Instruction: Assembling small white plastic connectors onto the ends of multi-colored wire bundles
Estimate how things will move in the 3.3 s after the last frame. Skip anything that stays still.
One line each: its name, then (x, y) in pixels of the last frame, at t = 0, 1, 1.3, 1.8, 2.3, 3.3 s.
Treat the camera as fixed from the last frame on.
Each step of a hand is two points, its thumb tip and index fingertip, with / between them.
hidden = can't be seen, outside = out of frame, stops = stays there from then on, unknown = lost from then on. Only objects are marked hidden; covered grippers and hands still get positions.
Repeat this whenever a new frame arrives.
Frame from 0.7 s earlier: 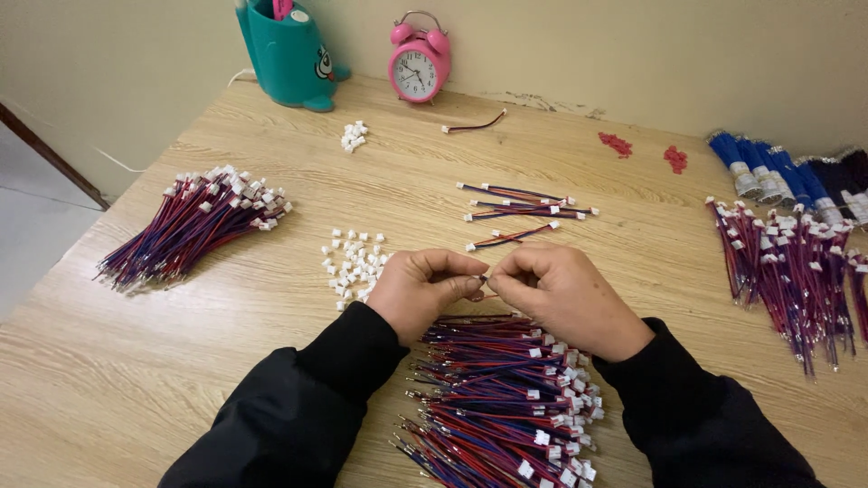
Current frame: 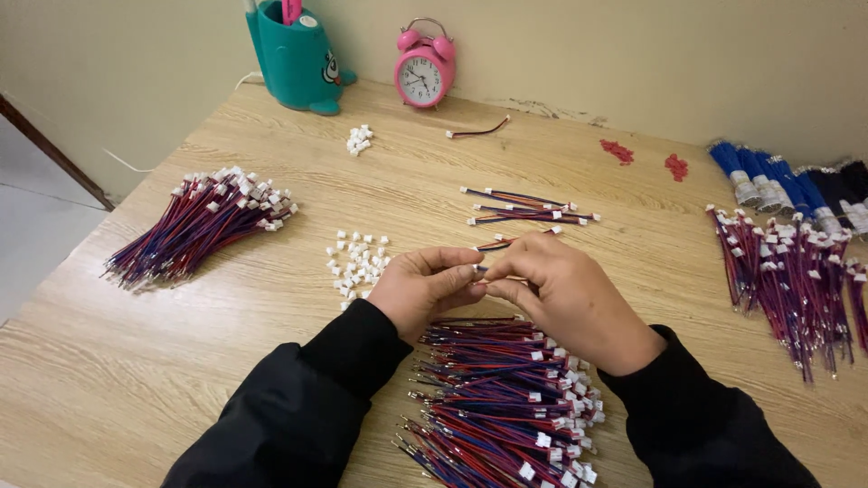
short multi-colored wire bundle: (488, 272) (491, 268) (491, 269) (490, 268) (490, 264) (504, 257)
small white plastic connector: (475, 268) (473, 267) (474, 267) (474, 266) (482, 263) (459, 244)
left hand: (472, 272)/(476, 259) (470, 272)/(475, 259) (471, 273)/(475, 260) (472, 273)/(476, 259) (477, 267)/(480, 253) (500, 299)/(503, 283)
right hand: (487, 281)/(481, 282) (498, 272)/(502, 280) (499, 271)/(503, 280) (498, 268)/(499, 276) (494, 266)/(493, 270) (523, 306)/(529, 301)

